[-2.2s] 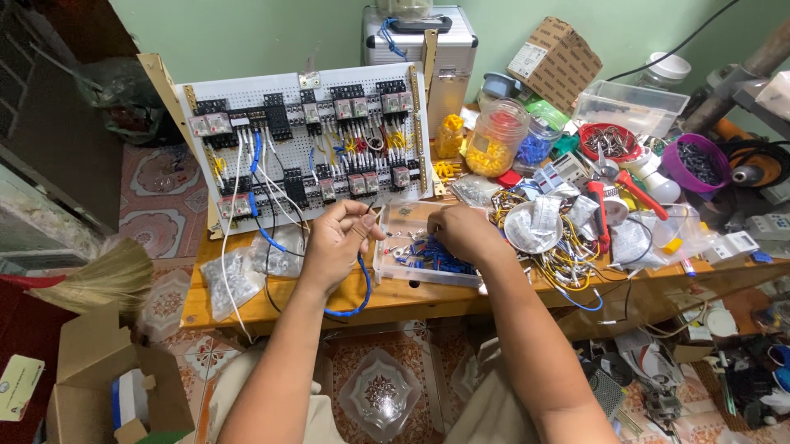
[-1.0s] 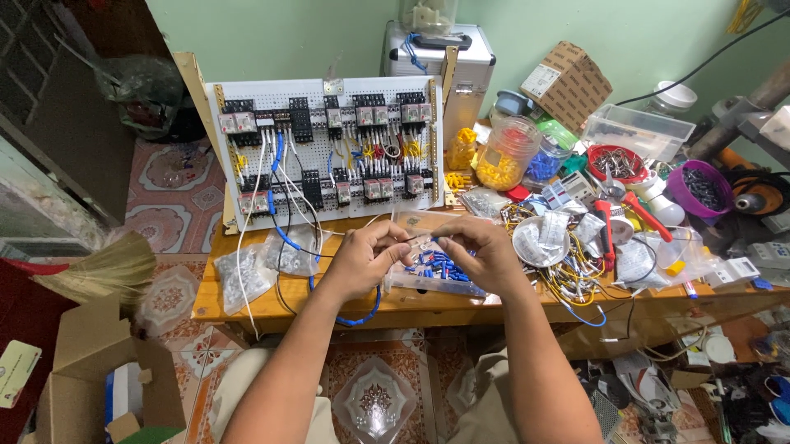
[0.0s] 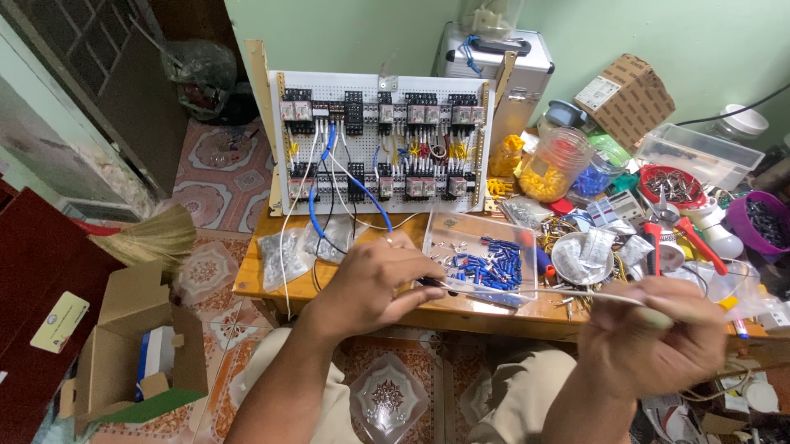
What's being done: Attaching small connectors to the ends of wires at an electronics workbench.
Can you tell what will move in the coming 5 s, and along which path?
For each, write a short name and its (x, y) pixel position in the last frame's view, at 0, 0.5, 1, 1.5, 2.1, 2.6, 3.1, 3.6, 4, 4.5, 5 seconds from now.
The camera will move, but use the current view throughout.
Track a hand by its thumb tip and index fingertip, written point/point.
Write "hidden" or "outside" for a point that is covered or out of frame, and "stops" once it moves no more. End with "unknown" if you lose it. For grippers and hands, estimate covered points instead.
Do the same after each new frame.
white wire threaded with blue sleeves: (506, 291) (453, 316) (399, 310) (394, 301) (396, 304) (400, 303) (408, 301) stops
blue-sleeved wire: (370, 200) (366, 192) (384, 224) stops
thin black wire: (314, 265) (327, 231) (320, 264) stops
small blue connector sleeve: hidden hidden hidden hidden hidden (480, 236) (491, 225) (490, 231) (477, 237) (466, 235) (463, 231)
left hand: (439, 296)/(442, 277) (415, 242)/(421, 242) (444, 239)/(455, 245) (419, 218)/(429, 222) (420, 220)/(432, 222) (425, 223)/(437, 227) (440, 229)/(449, 237) (443, 231)/(452, 236) (446, 236)/(456, 238) (447, 234)/(453, 243) (445, 230)/(451, 239)
right hand: (652, 317)/(652, 304) (583, 318)/(599, 310) (465, 239)/(467, 220) (489, 248)/(484, 239) (475, 271)/(472, 260) (485, 244)/(479, 229) (503, 224)/(493, 216) (499, 226)/(497, 225) (481, 229)/(483, 227) (467, 246)/(474, 228) (492, 231)/(485, 215)

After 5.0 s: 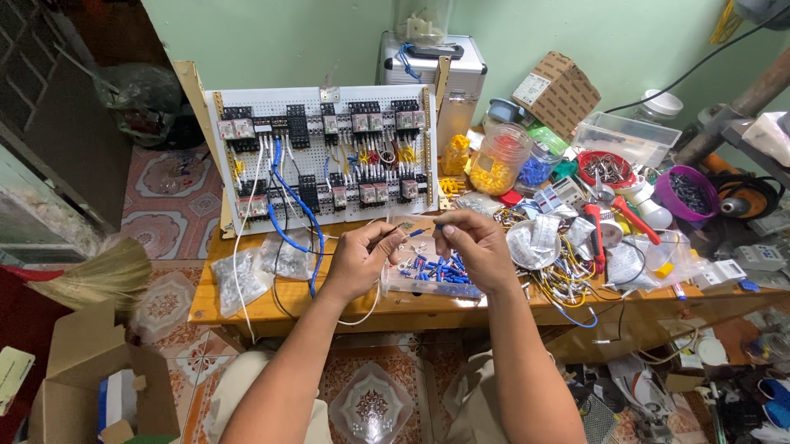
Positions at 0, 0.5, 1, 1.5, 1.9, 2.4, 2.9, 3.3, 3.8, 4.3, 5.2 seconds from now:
left hand: (399, 232)/(406, 241) (401, 232)/(406, 241) (401, 235)/(406, 244) (407, 241)/(411, 239) (407, 237)/(413, 243) (414, 230)/(420, 226) (384, 199)/(388, 196) (381, 208)/(383, 204) (401, 230)/(405, 224) (406, 233)/(411, 224) (408, 239)/(409, 231)
right hand: (444, 228)/(436, 214) (436, 231)/(432, 214) (429, 236)/(425, 227) (427, 236)/(421, 225) (414, 235)/(412, 227) (416, 220)/(416, 216) (430, 261)/(428, 261) (430, 254)/(429, 250) (432, 224)/(421, 213) (431, 223)/(423, 218) (441, 215)/(436, 228)

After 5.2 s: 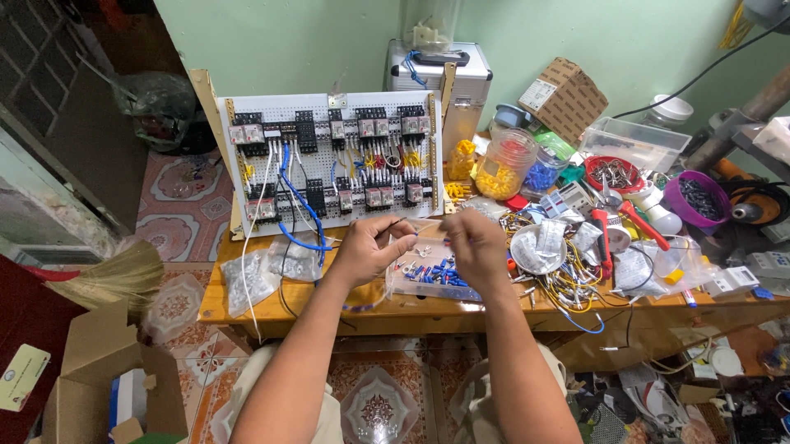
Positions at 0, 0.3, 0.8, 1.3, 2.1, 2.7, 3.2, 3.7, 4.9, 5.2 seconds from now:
white wire threaded with blue sleeves: (378, 302) (378, 302) (373, 311) (372, 315) (372, 319) (378, 303) (375, 313) (374, 319) stops
small blue connector sleeve: hidden hidden hidden (434, 218) (424, 238) hidden hidden hidden hidden hidden
small blue connector sleeve: hidden hidden hidden hidden hidden hidden hidden (439, 232) (408, 243) (409, 248)
left hand: (414, 242)/(415, 234) (419, 254)/(419, 232) (404, 226)/(405, 223) (409, 234)/(412, 228) (419, 248)/(422, 233) (417, 263)/(418, 259) (398, 231)/(403, 227) (413, 243)/(419, 240) (420, 246)/(414, 263) (423, 246)/(416, 265)
right hand: (446, 218)/(441, 231) (452, 217)/(448, 224) (446, 270)/(441, 267) (448, 228)/(435, 213) (429, 233)/(429, 237) (473, 211)/(468, 220) (448, 251)/(440, 244) (441, 241)/(439, 230) (429, 231)/(423, 224) (425, 240)/(421, 232)

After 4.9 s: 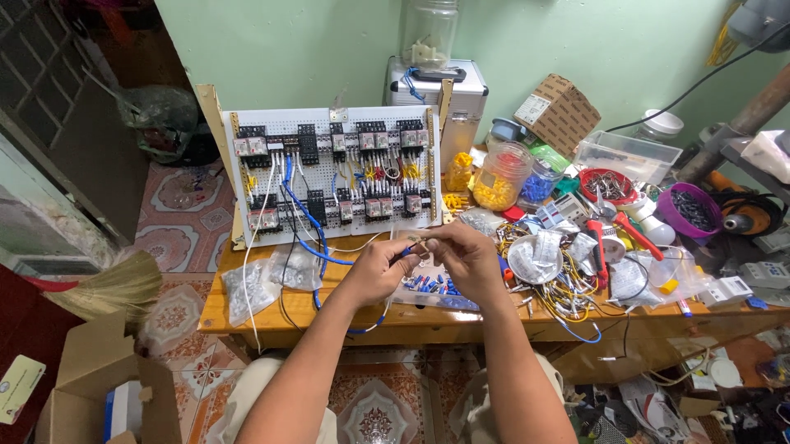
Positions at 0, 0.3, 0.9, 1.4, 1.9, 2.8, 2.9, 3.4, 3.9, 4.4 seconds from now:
left hand: (418, 254)/(412, 271) (421, 254)/(414, 273) (421, 259)/(429, 235) (407, 238)/(415, 247) (405, 243)/(418, 248) (421, 261)/(433, 266) (422, 260)/(432, 268) (411, 247)/(414, 265) (413, 246)/(413, 247) (403, 242)/(404, 242)
right hand: (427, 240)/(421, 233) (423, 248)/(419, 241) (434, 241)/(433, 233) (446, 276)/(439, 274) (440, 261)/(436, 249) (442, 241)/(438, 241) (436, 245)/(434, 244) (419, 248)/(415, 245) (420, 256)/(417, 248) (426, 284)/(425, 282)

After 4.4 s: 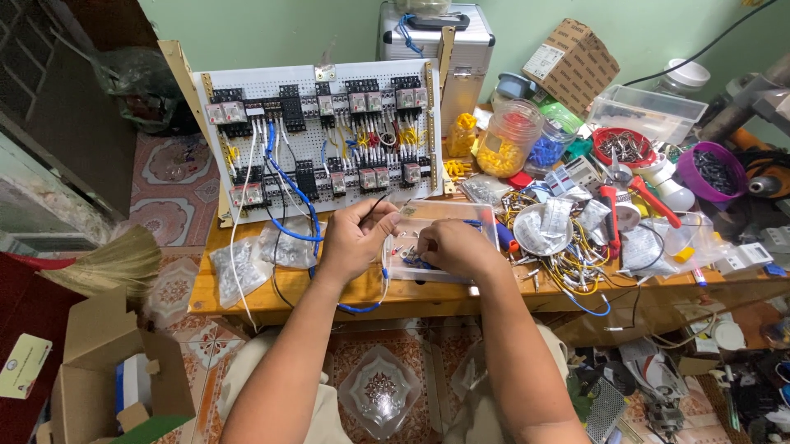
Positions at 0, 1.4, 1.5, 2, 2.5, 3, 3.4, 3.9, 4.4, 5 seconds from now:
white wire threaded with blue sleeves: (375, 306) (374, 313) (374, 314) (373, 317) (436, 246) (392, 301) (371, 308) stops
small blue connector sleeve: hidden hidden hidden hidden hidden hidden hidden (433, 244) (437, 217) (437, 217)
left hand: (402, 215)/(402, 216) (409, 234)/(411, 230) (410, 236)/(412, 232) (421, 245)/(420, 226) (423, 258)/(419, 252) (425, 256)/(428, 242) (405, 231)/(412, 229) (402, 230)/(408, 229) (406, 232)/(410, 229) (408, 234)/(411, 232)
right hand: (427, 257)/(426, 255) (436, 222)/(431, 213) (431, 224)/(425, 215) (414, 232)/(416, 235) (565, 188)/(539, 199) (432, 227)/(433, 229) (439, 255)/(433, 252) (444, 246)/(438, 239) (442, 217)/(435, 206) (441, 217)/(435, 208)

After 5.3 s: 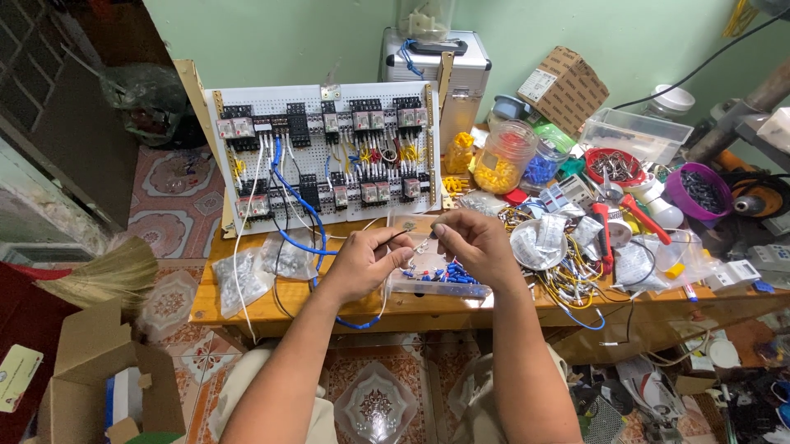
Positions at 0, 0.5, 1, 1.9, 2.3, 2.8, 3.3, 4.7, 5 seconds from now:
white wire threaded with blue sleeves: (374, 321) (372, 319) (385, 316) (381, 321) (382, 321) (382, 324) (382, 326) (390, 317) (390, 319)
small blue connector sleeve: (433, 234) (414, 246) hidden hidden hidden hidden hidden hidden hidden
small blue connector sleeve: hidden hidden hidden hidden (439, 235) (440, 231) (424, 243) hidden hidden
small blue connector sleeve: hidden hidden hidden hidden hidden hidden hidden (424, 281) (434, 246)
right hand: (439, 230)/(432, 224) (416, 246)/(416, 238) (425, 232)/(426, 232) (444, 272)/(439, 269) (443, 235)/(435, 233) (444, 223)/(438, 228) (426, 247)/(424, 235) (436, 281)/(433, 279) (442, 251)/(435, 243)

